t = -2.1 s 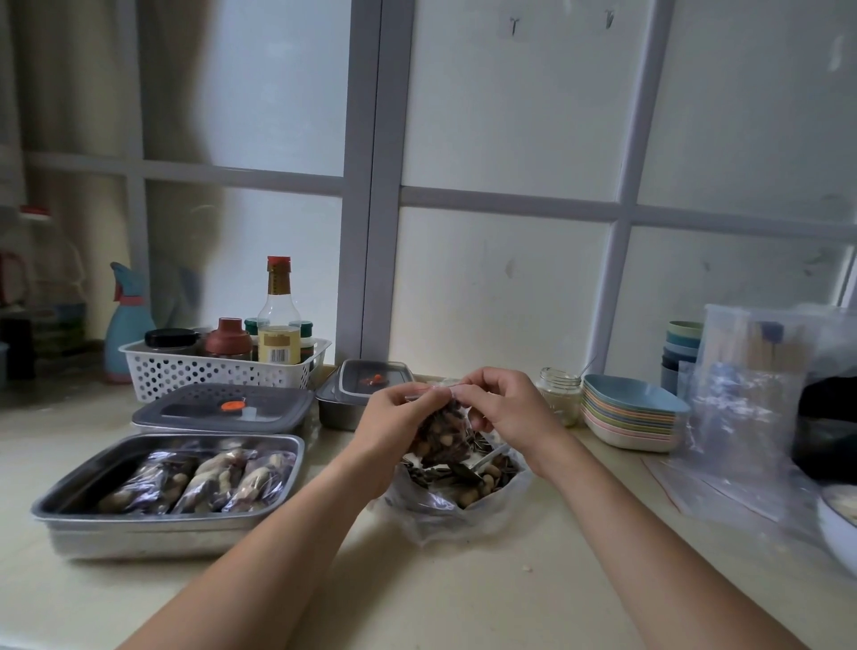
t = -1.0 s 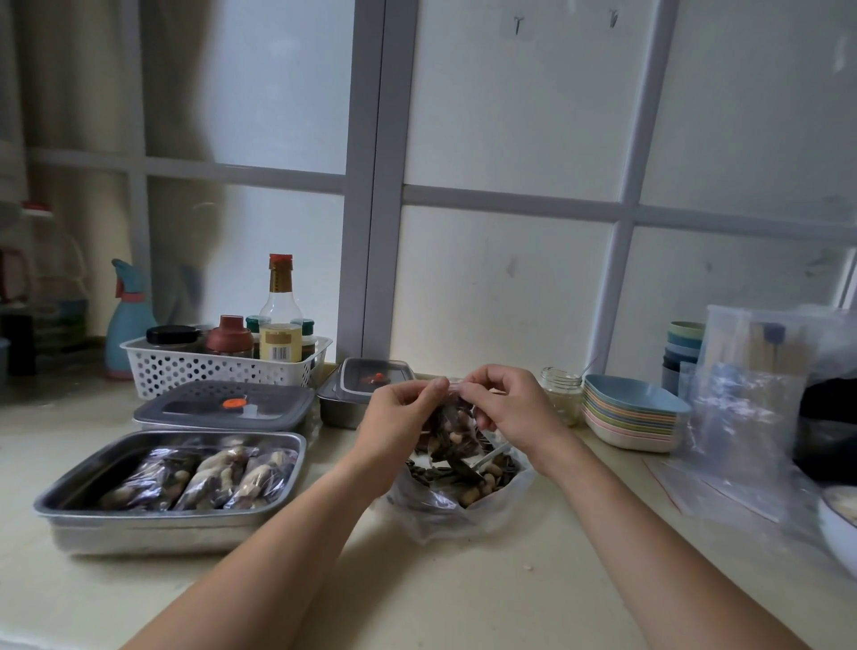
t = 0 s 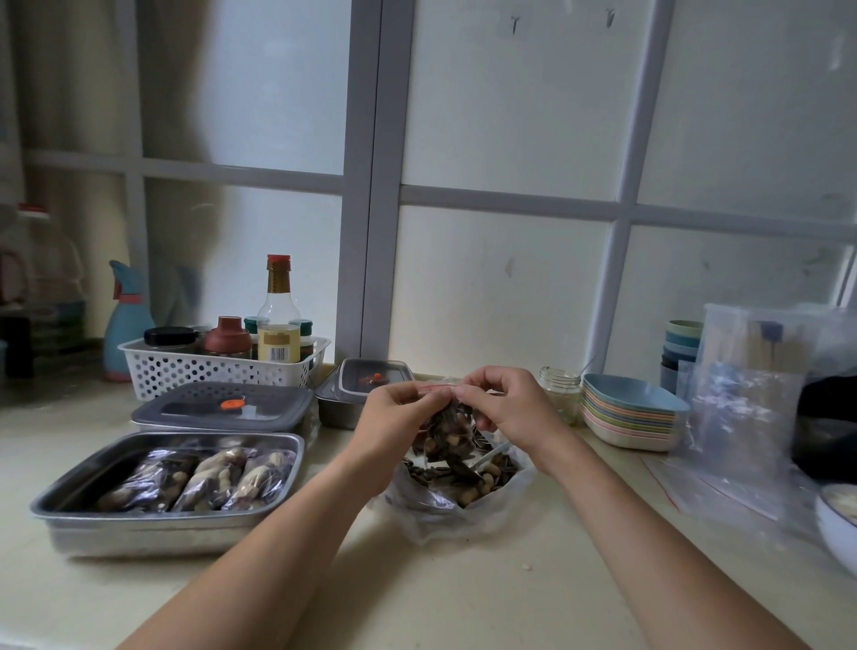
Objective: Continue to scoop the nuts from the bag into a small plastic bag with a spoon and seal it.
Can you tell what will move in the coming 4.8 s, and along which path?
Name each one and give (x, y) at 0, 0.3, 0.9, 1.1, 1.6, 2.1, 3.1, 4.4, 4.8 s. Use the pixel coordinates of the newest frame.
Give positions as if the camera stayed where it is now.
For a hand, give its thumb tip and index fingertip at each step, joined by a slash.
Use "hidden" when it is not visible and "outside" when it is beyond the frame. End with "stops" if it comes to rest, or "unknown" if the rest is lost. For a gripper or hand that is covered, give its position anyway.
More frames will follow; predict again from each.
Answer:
left hand: (451, 391)/(456, 396) (449, 390)/(455, 396) (444, 388)/(452, 394) (442, 385)/(449, 394) (441, 383)/(449, 396) (442, 384)/(447, 401) (445, 388)/(449, 402) (428, 381)/(433, 397) (424, 382)/(435, 397)

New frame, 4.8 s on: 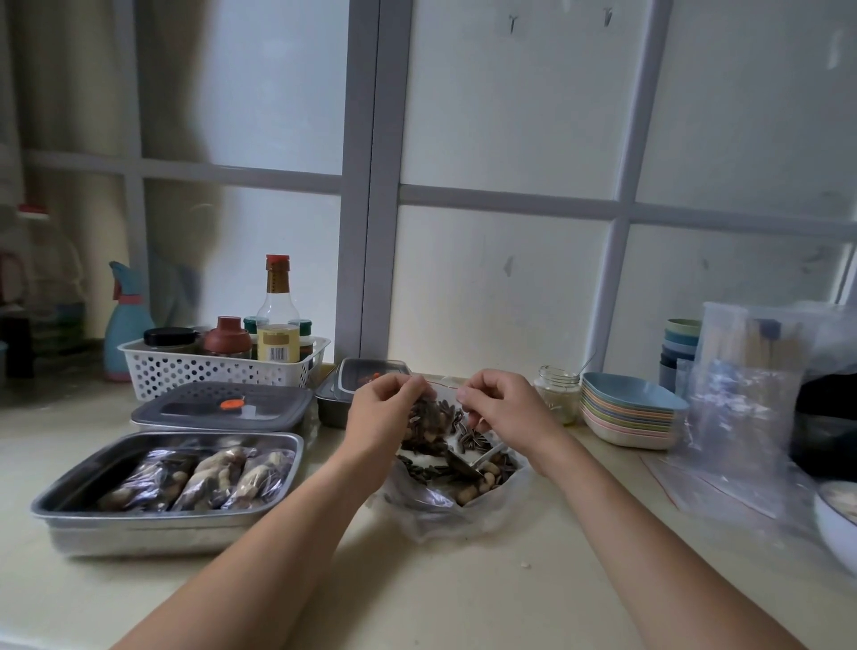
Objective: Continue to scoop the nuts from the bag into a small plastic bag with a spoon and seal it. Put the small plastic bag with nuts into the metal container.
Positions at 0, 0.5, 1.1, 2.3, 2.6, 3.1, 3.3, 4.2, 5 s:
small clear bag filled with nuts: (433, 418) (439, 405) (446, 408) (217, 482) (230, 486) (233, 491) stops
left hand: (423, 381)/(433, 396) (461, 414)/(450, 385) (439, 392)/(441, 393) (224, 498)/(269, 468) (233, 506)/(274, 477) (234, 482)/(247, 477) (303, 415)/(301, 428) (421, 418)/(454, 423) (414, 418)/(443, 424)
right hand: (459, 390)/(461, 403) (473, 381)/(470, 372) (431, 432)/(439, 394) (427, 419)/(419, 427) (428, 419)/(421, 429) (440, 422)/(432, 432) (437, 427)/(428, 436) (477, 411)/(481, 414) (502, 416)/(510, 446)

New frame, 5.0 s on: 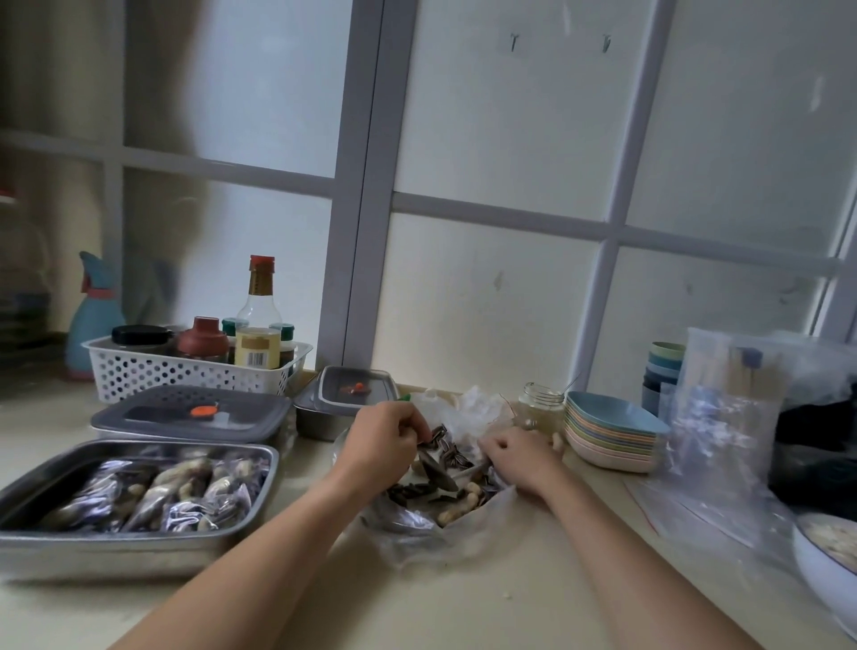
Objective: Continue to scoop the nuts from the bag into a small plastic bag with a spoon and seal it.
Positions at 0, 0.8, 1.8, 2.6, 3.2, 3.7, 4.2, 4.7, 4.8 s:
small clear zip bag: hidden (514, 407) (412, 397) (424, 405) (426, 412) (422, 424) (426, 414) (395, 434) (393, 434)
left hand: (397, 433)/(426, 440) (401, 429)/(428, 435) (417, 396)/(405, 388) (386, 412)/(409, 388) (386, 423)/(397, 412) (399, 444)/(406, 417) (436, 412)/(426, 411) (386, 423)/(378, 427) (384, 430)/(374, 431)
right hand: (486, 434)/(492, 464) (540, 408)/(532, 392) (428, 404)/(432, 411) (440, 388)/(429, 412) (441, 400)/(429, 414) (423, 423)/(424, 434) (430, 397)/(431, 412) (487, 433)/(498, 447) (482, 432)/(496, 443)

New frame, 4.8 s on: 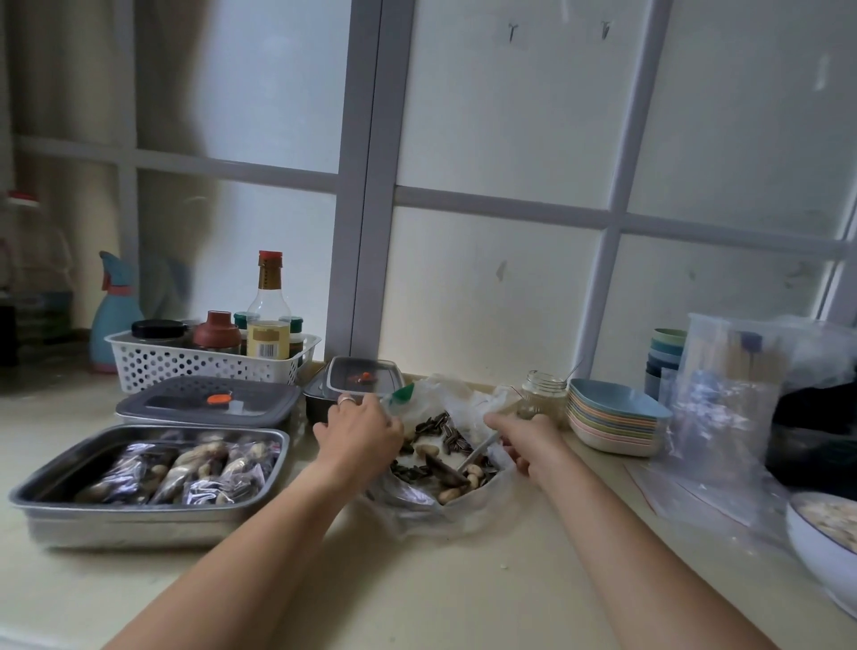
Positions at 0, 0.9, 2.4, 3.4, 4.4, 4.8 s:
small clear zip bag: (398, 420) (388, 417) (392, 410) (391, 401) (443, 432) (437, 420)
long metal spoon: (483, 448) (491, 411) (493, 409) (491, 392) (526, 371) (530, 368)
large plastic bag of nuts with green print: (442, 462) (436, 455) (446, 453) (446, 439) (450, 425) (451, 444)
left hand: (389, 415)/(380, 417) (375, 419)/(367, 413) (378, 417)/(378, 407) (382, 406)/(378, 397) (447, 446)/(443, 434) (448, 424)/(439, 421)
right hand: (485, 418)/(499, 428) (478, 400)/(484, 425) (474, 404)/(481, 412) (483, 386)/(491, 399) (522, 345)/(515, 376) (538, 339)/(528, 365)

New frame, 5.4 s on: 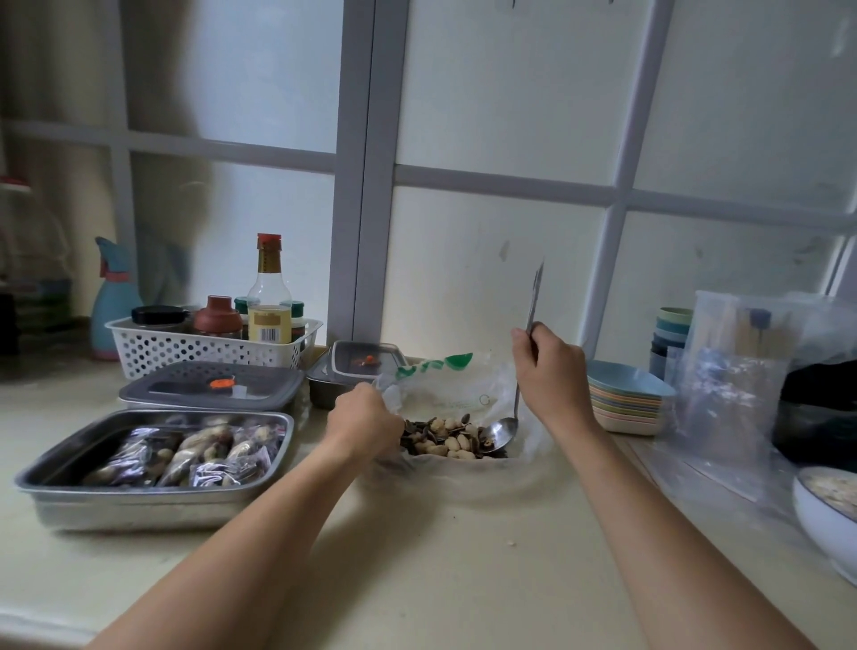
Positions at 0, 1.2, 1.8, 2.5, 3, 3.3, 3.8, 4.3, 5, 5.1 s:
small clear zip bag: (392, 399) (408, 369) (426, 388) (444, 396) (439, 390) (443, 389) (439, 400) (437, 397) (421, 397) (421, 397)
long metal spoon: (524, 359) (517, 387) (524, 380) (507, 357) (518, 369) stops
left hand: (385, 419)/(379, 416) (413, 368)/(395, 354) (432, 403)/(427, 378) (455, 399)/(442, 385) (449, 405)/(424, 381) (447, 408)/(432, 383) (462, 407)/(434, 391) (456, 398)/(423, 406) (433, 396)/(415, 387) (427, 392)/(412, 384)
right hand: (519, 327)/(528, 358) (523, 372)/(508, 389) (527, 367)/(510, 384) (447, 371)/(436, 387) (456, 376)/(449, 388) (458, 362)/(436, 389) (442, 377)/(426, 395) (447, 363)/(423, 389) (482, 342)/(491, 378) (494, 344)/(498, 374)

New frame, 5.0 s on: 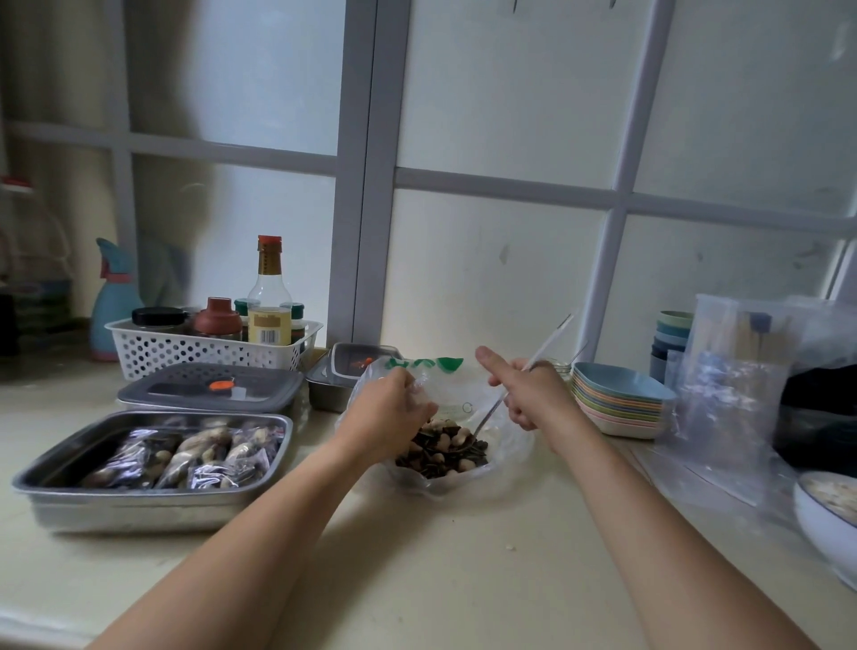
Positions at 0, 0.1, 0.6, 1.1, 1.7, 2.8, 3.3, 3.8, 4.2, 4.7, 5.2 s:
small clear zip bag: (420, 399) (420, 400) (430, 412) (429, 409) (434, 410) (435, 397) (427, 391) (422, 387) (424, 392) (426, 398) (377, 363)
long metal spoon: (518, 375) (513, 371) (529, 368) (529, 352) (523, 344) (498, 315) (492, 316) (498, 311) (526, 309) (524, 333) (503, 353)
left hand: (433, 398)/(415, 390) (426, 395)/(412, 386) (446, 430)/(422, 406) (455, 418)/(423, 413) (460, 422)/(425, 411) (462, 404)/(442, 401) (459, 395)/(440, 402) (447, 376)/(435, 375) (448, 377)/(434, 364) (448, 401)/(423, 377) (394, 359)/(378, 357)
right hand: (481, 345)/(491, 381) (494, 347)/(498, 377) (540, 339)/(522, 367) (538, 321)/(521, 353) (527, 317)/(515, 349) (485, 306)/(492, 320) (484, 307)/(485, 314) (489, 301)/(483, 309) (520, 292)/(513, 306) (523, 307)/(519, 331) (493, 327)/(506, 358)

